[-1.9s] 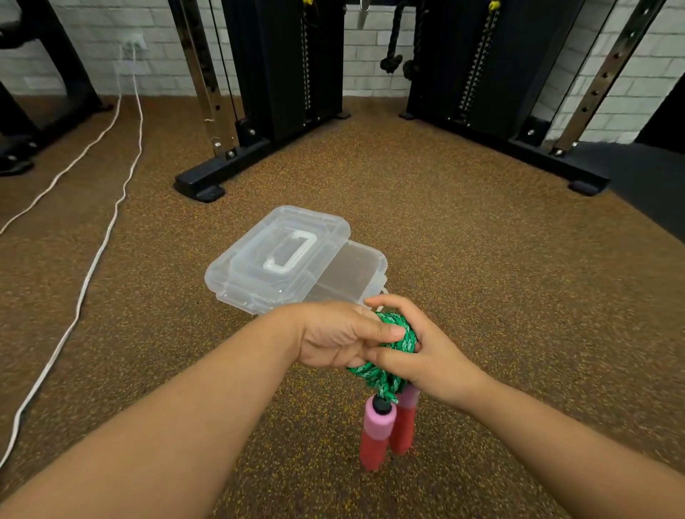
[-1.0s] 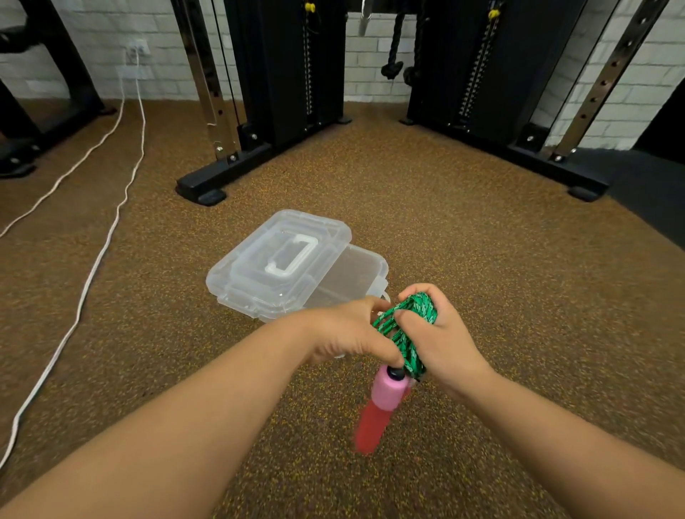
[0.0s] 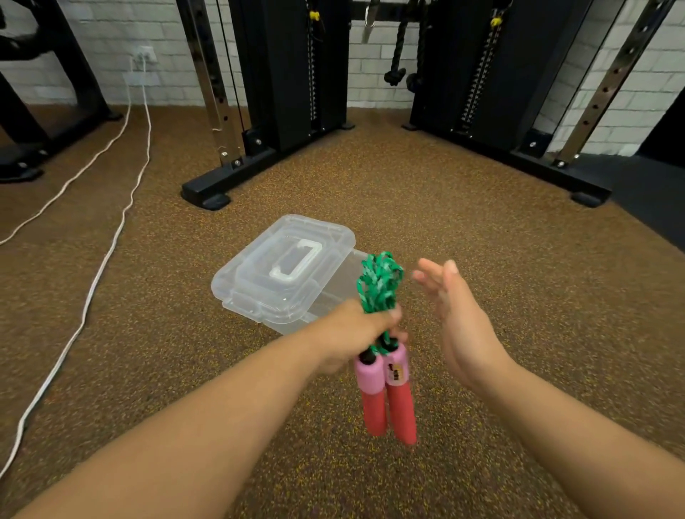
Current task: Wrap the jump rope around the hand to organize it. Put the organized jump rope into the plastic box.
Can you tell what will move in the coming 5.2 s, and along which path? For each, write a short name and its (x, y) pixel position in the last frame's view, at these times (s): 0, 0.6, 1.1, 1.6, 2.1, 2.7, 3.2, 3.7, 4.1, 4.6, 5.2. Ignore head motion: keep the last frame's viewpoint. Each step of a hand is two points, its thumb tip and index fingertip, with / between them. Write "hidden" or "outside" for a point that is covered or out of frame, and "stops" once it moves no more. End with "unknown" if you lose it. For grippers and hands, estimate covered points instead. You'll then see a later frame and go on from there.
green jump rope with red and pink handles: (382, 351) (258, 362) (254, 347) (271, 346) (364, 351) (358, 356) (353, 355) (349, 355) (337, 353) (322, 357) (314, 352)
clear plastic lid with white handle: (285, 266) (285, 266) (281, 263) (335, 261) (493, 340) (501, 322) (486, 364) (482, 378) (480, 368) stops
clear plastic box with latches: (332, 294) (332, 294) (332, 294) (332, 294) (332, 294) (332, 294) (332, 294) (332, 294) (332, 294) (314, 284) (353, 344)
left hand: (400, 316)/(400, 319) (284, 317)/(282, 317) (275, 307)/(271, 312) (295, 294)/(291, 299) (385, 301)/(386, 306) (382, 308)/(382, 309) (373, 307)/(372, 310) (368, 308)/(368, 309) (356, 307)/(353, 308) (341, 311)/(339, 311) (337, 301)/(337, 304)
right hand: (445, 261)/(414, 258) (316, 278)/(326, 270) (302, 278)/(306, 274) (370, 271)/(366, 262) (530, 343)/(524, 335) (519, 316)/(521, 302) (531, 380)/(526, 375) (520, 376)/(521, 380) (407, 313)/(405, 316) (369, 304)/(373, 311) (371, 413)/(370, 417)

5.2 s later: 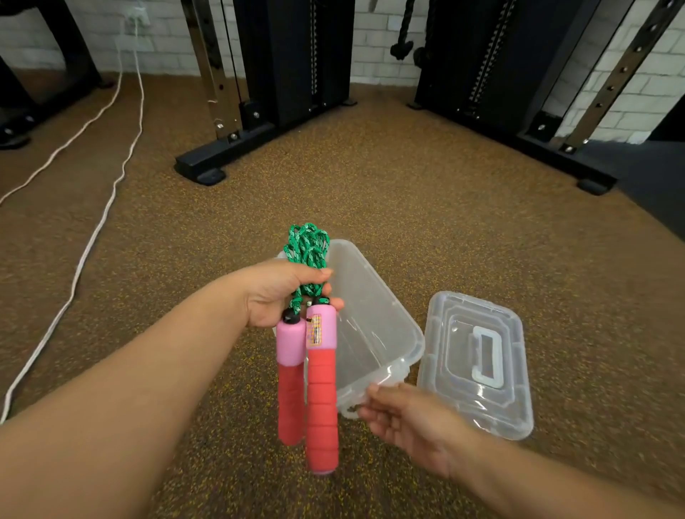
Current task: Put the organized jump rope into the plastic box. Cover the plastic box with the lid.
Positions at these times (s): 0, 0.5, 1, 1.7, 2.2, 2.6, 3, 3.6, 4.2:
green jump rope with red and pink handles: (307, 331) (318, 272) (339, 298) (337, 319) (338, 338) (343, 347) (347, 355) (343, 348) (338, 341)
clear plastic box with latches: (348, 324) (345, 340) stops
left hand: (333, 280)/(332, 282) (334, 210)/(332, 212) (348, 245)/(348, 249) (335, 289)/(339, 290) (322, 319)/(321, 313) (327, 328)/(316, 302) (338, 341)/(321, 295) (341, 302)/(337, 289) (514, 340)/(514, 306)
right hand: (364, 393)/(363, 398) (391, 313)/(376, 311) (328, 326)/(331, 306) (328, 335)/(334, 313) (341, 338)/(350, 320) (353, 366)/(357, 359) (348, 369)/(349, 348) (403, 297)/(382, 289) (533, 378)/(533, 350)

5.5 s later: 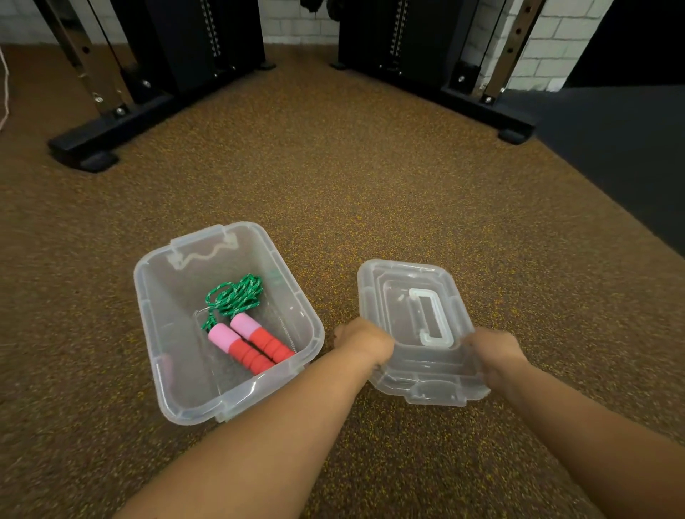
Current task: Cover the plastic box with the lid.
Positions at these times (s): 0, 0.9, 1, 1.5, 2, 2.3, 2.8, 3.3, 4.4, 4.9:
clear plastic lid with white handle: (420, 330) (231, 276) (219, 288) (217, 311) (216, 316) (222, 314) (219, 312) (210, 318) (203, 316) (202, 313)
clear plastic box with latches: (227, 320) (227, 320) (227, 320) (227, 320) (231, 341) (235, 338) (227, 338) (211, 345) (210, 340) (208, 337)
left hand: (373, 348)/(362, 341) (175, 310)/(170, 316) (168, 326)/(171, 326) (169, 355)/(173, 352) (170, 362)/(178, 359) (169, 353)/(180, 349) (169, 342)/(178, 336) (219, 387)/(225, 308) (223, 423)/(243, 333) (215, 402)/(239, 326)
right hand: (467, 348)/(462, 343) (304, 266)/(283, 265) (291, 276)/(275, 276) (283, 287)/(281, 275) (286, 302)/(286, 303) (291, 305)/(286, 309) (291, 312)/(286, 315) (282, 341)/(294, 360) (255, 423)/(252, 333) (252, 394)/(248, 334)

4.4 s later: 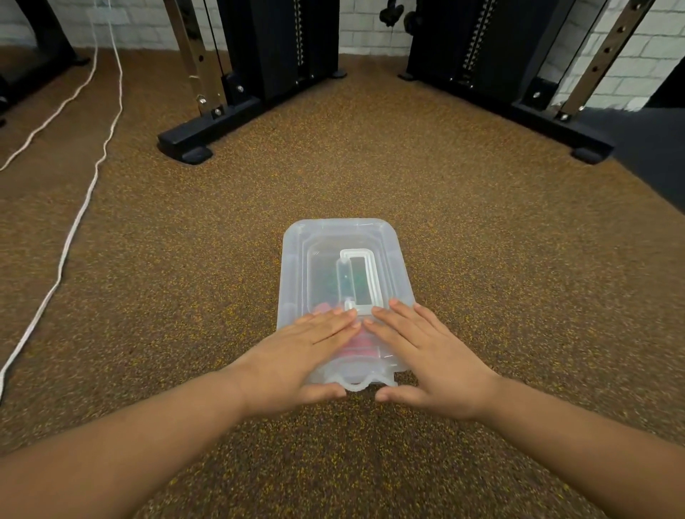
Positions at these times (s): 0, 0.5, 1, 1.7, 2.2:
left hand: (351, 388)/(365, 314) (347, 369)/(361, 308) (328, 246)/(316, 218) (327, 211)/(313, 217) (332, 217)/(325, 219)
right hand: (373, 394)/(366, 316) (375, 368)/(363, 317) (387, 230)/(388, 231) (357, 211)/(363, 230) (353, 227)/(354, 218)

